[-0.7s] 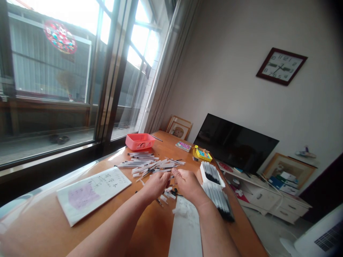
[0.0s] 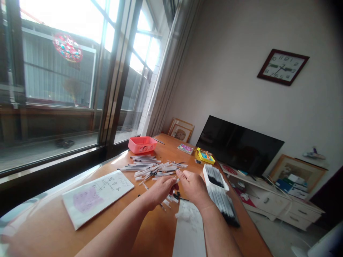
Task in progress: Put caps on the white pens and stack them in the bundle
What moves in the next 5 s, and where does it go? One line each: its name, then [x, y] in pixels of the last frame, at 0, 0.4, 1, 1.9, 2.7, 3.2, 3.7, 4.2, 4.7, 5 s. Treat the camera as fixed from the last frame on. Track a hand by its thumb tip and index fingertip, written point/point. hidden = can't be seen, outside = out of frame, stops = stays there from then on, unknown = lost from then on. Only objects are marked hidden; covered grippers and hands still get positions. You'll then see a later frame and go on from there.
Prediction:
white pen: [176, 178] [178, 179] [179, 179] [179, 180] [181, 179] [161, 172] [151, 167] stops
left hand: [176, 178]/[177, 191] [179, 178]/[180, 189] [181, 178]/[181, 188] [184, 182]/[177, 187] [184, 184]/[178, 188] [168, 166]/[163, 168] [156, 161]/[150, 163] [152, 160]/[147, 162] [153, 163]/[149, 163] [154, 162]/[150, 164]
right hand: [178, 172]/[182, 185] [181, 172]/[181, 179] [182, 174]/[181, 179] [181, 174]/[182, 178] [184, 171]/[185, 175] [185, 180]/[186, 185] [185, 190]/[183, 189] [192, 192]/[189, 191] [195, 198]/[197, 197] [191, 202]/[193, 199]

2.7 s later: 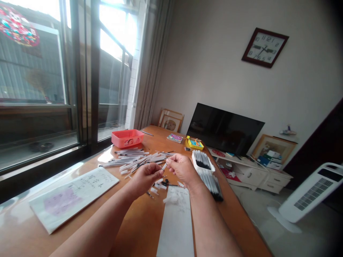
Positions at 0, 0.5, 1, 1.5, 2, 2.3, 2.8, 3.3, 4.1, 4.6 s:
white pen: [164, 168] [144, 163] [133, 160] [130, 160] [132, 160] [133, 160] [134, 161] [136, 158] [143, 161] [145, 158]
left hand: [166, 172]/[162, 176] [150, 157]/[146, 159] [138, 153]/[133, 156] [133, 153]/[129, 155] [136, 155]/[132, 156] [136, 155]/[132, 157] [136, 156]/[133, 157] [136, 155]/[134, 156] [146, 155]/[143, 157] [149, 156]/[146, 159]
right hand: [167, 159]/[168, 163] [170, 168]/[172, 172] [172, 177]/[169, 177] [179, 178]/[176, 177] [182, 183]/[183, 182] [179, 187]/[180, 184] [178, 184]/[180, 183] [155, 174]/[156, 173] [151, 173]/[153, 172] [152, 169]/[154, 171]

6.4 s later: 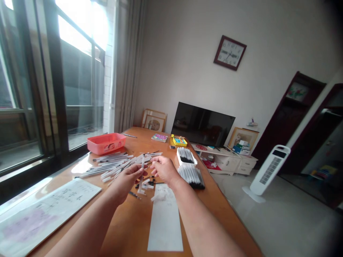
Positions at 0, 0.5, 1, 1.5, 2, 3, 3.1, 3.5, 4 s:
white pen: [143, 168] [146, 174] [172, 172] [194, 172] [195, 173] [158, 178] [158, 178] [176, 173] [177, 172]
left hand: [147, 168]/[148, 169] [149, 171]/[149, 173] [153, 174]/[153, 175] [152, 175]/[151, 176] [152, 175]/[150, 177] [159, 176]/[159, 179] [159, 177]/[159, 180] [157, 173]/[155, 178] [154, 171]/[153, 177]
right hand: [153, 163]/[150, 163] [146, 186]/[147, 189] [174, 181]/[173, 180] [197, 178]/[197, 176] [196, 176]/[195, 177] [159, 188]/[157, 191] [158, 190]/[156, 192] [178, 181]/[179, 177] [176, 182]/[179, 179]

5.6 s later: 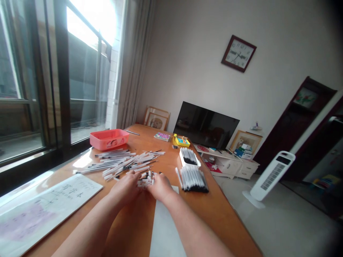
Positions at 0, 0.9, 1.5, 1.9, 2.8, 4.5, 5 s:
pile of white pen barrels: [130, 163] [130, 163] [130, 163] [130, 163] [138, 159] [132, 173] [133, 178]
pile of translucent pen caps: [145, 181] [147, 177] [139, 193] stops
left hand: [138, 188]/[142, 181] [138, 177]/[140, 177] [137, 178]/[140, 178] [137, 178]/[140, 179] [132, 176]/[128, 168] [132, 173]/[128, 169] [131, 172]/[127, 171]
right hand: [144, 187]/[148, 183] [176, 177]/[174, 175] [179, 177]/[178, 174] [178, 161]/[175, 162] unknown

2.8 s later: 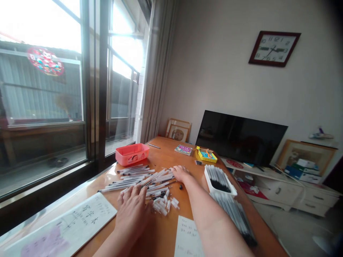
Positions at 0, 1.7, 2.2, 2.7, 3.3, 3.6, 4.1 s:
pile of white pen barrels: [155, 182] [150, 198] [151, 203] [149, 202] [152, 201] [148, 202] [154, 203]
left hand: [149, 200]/[147, 189] [150, 197]/[147, 190] [148, 195]/[146, 192] [146, 194]/[143, 190] [148, 195]/[144, 189] [146, 191]/[142, 183] [146, 192]/[146, 191]

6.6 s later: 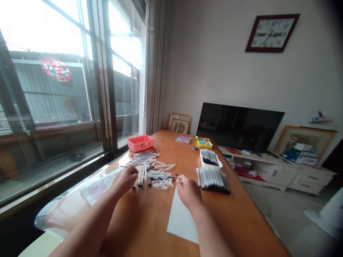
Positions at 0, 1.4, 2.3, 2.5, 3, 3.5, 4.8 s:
thin pen refill: [176, 179] [174, 178] [170, 178] [169, 180] [174, 176] stops
white pen barrel: hidden hidden [162, 190] [164, 191] [155, 193] stops
thin pen refill: hidden hidden hidden hidden [126, 165] [126, 165] [149, 156]
right hand: [179, 180]/[176, 182] [178, 179]/[176, 182] [171, 180]/[169, 183] [171, 180]/[170, 183] [181, 175]/[181, 178] stops

